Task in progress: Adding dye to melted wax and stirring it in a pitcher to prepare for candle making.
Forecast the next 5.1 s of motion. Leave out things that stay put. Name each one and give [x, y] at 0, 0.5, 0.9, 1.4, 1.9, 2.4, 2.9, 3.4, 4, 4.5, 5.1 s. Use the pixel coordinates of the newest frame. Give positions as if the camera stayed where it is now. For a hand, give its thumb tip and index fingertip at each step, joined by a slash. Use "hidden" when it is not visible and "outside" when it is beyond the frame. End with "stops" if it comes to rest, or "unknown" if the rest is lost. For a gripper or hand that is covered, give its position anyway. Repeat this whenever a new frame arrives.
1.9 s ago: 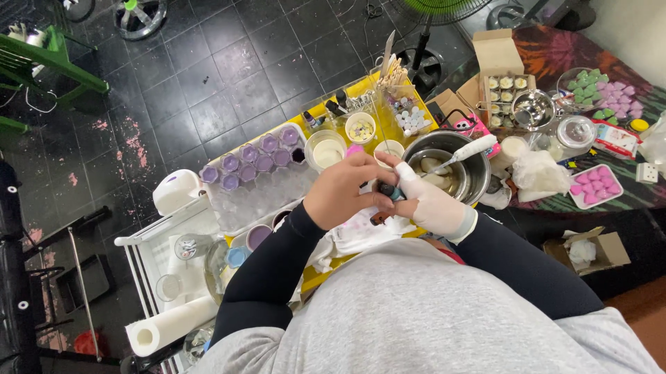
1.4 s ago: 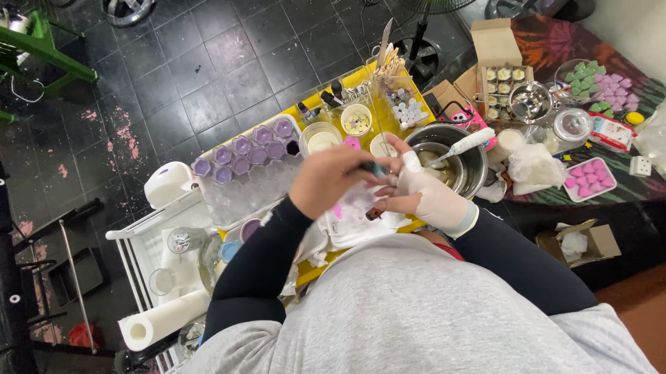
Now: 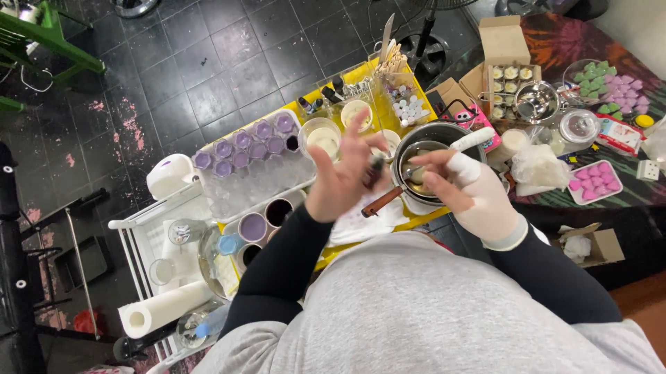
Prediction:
small dye bottle with teal label: [373, 175] [397, 207] [398, 194] [418, 204] [411, 212] [410, 207] [408, 208] [406, 209] [409, 209] [413, 212] [417, 212]
small black bottle cap: [378, 163] [394, 177] [408, 189] [417, 194] [417, 195] [416, 195] [415, 197] [413, 198] [417, 200] hidden hidden
left hand: [306, 149]/[366, 111] [346, 213]/[380, 145] [375, 194]/[409, 189] [413, 222]/[409, 204] [420, 235]/[400, 215] [416, 227]/[403, 209] [395, 203]/[419, 211] [392, 198]/[406, 223] [399, 199]/[418, 219] [400, 203]/[424, 214] [403, 206]/[425, 222]
right hand: [427, 180]/[415, 165] [404, 199]/[402, 192] [421, 190]/[414, 178] [418, 204]/[421, 182] [425, 197]/[417, 192] [418, 202]/[417, 187] [405, 204]/[414, 193] [418, 219]/[414, 179] [422, 213]/[413, 194] [439, 204]/[420, 205] [440, 202]/[431, 198]

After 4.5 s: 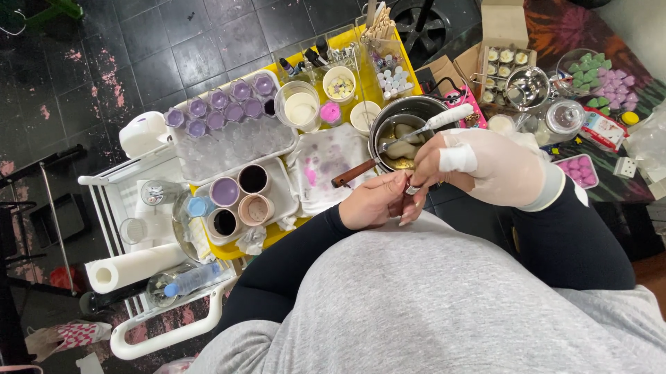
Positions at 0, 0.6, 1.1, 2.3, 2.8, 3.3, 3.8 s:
small dye bottle with teal label: [412, 187] [416, 188] [417, 181] [387, 138] stops
left hand: [399, 177]/[423, 190] [402, 180]/[424, 198] [406, 187]/[421, 177] [384, 143]/[390, 139] [382, 143]/[391, 135] [382, 142]/[392, 131] [384, 141]/[392, 127]
right hand: [440, 179]/[421, 178] [442, 176]/[433, 170] [459, 156]/[454, 143] [457, 148]/[451, 142] [452, 149]/[447, 143] stops

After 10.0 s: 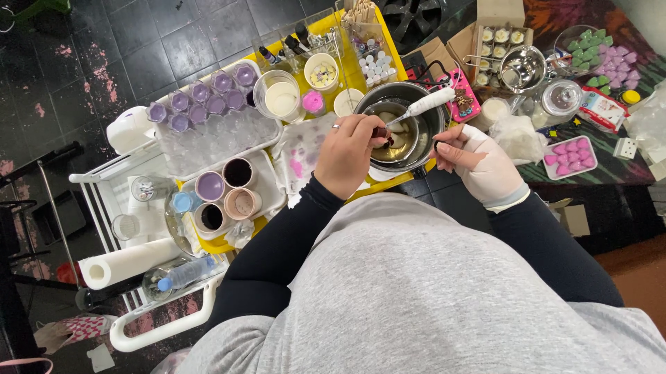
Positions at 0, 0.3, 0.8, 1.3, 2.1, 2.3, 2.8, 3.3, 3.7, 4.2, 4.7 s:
small dye bottle with teal label: [378, 132] [378, 132] [380, 129] [378, 127] [387, 140] [389, 143] [396, 145] [396, 148] [397, 148] [393, 161] [285, 75]
small black bottle cap: [435, 144] [436, 145] [436, 145] [438, 144] [406, 138] [403, 140] [409, 139] [409, 142] [410, 144] [343, 102] [287, 68]
left hand: [381, 138]/[380, 127] [377, 137]/[380, 127] [380, 135]/[382, 123] [378, 134]/[378, 122] [373, 137]/[381, 137] [379, 145]/[384, 139] [388, 151]/[390, 143] [395, 158]/[395, 151] [398, 159]/[399, 148] [404, 167]/[403, 155] [295, 71]/[288, 59]
right hand: [444, 145]/[439, 139] [445, 145]/[438, 139] [445, 146]/[438, 140] [440, 150]/[439, 138] [408, 144]/[408, 132] [401, 146]/[405, 133] [404, 152]/[407, 135] [406, 154]/[417, 151] [417, 140]/[414, 138] [402, 145]/[408, 161] [438, 143]/[444, 147]

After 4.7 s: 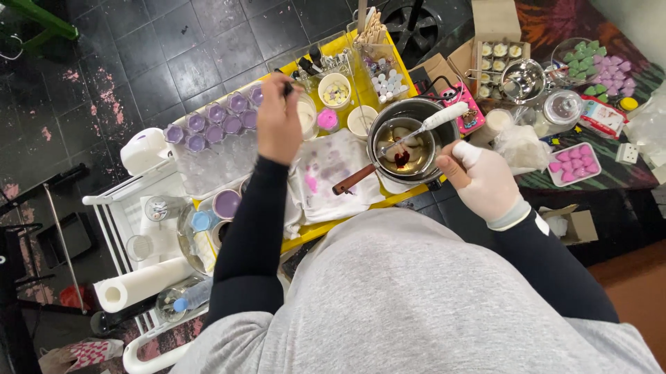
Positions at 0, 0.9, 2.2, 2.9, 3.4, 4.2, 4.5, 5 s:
small dye bottle with teal label: [284, 96] [270, 79] hidden hidden hidden hidden hidden hidden
small black bottle cap: [286, 88] [274, 71] hidden hidden hidden hidden hidden hidden
metal stirring spoon with white handle: [432, 122] [432, 122] [416, 158] [435, 170] [409, 165] [408, 168] [431, 174] [426, 158]
left hand: [294, 92]/[287, 80] [282, 76]/[274, 71] [368, 195]/[356, 181] [360, 192]/[351, 187] stops
right hand: [436, 159]/[442, 162] [465, 134]/[473, 117] [418, 164]/[420, 147] [433, 171]/[438, 158] [407, 168]/[404, 157] [407, 163]/[408, 156] [422, 170]/[430, 166] [423, 154]/[429, 148]

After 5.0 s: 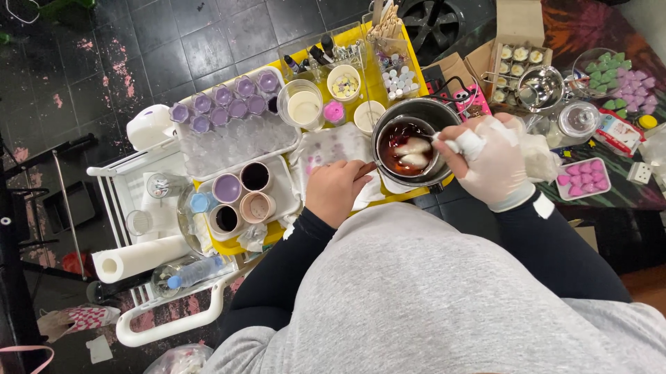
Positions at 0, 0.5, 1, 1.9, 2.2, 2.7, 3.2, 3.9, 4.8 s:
metal stirring spoon with white handle: [443, 141] [421, 150] [443, 160] [449, 138] [458, 140] [451, 168] [447, 146] [452, 156] [452, 152]
right hand: [437, 144]/[445, 138] [417, 162]/[417, 148] [436, 161]/[444, 156] [456, 135]/[460, 135] [477, 134]/[477, 134] [453, 173]/[461, 170] [454, 153]/[462, 151] [451, 156]/[460, 156] [443, 148]/[452, 147]

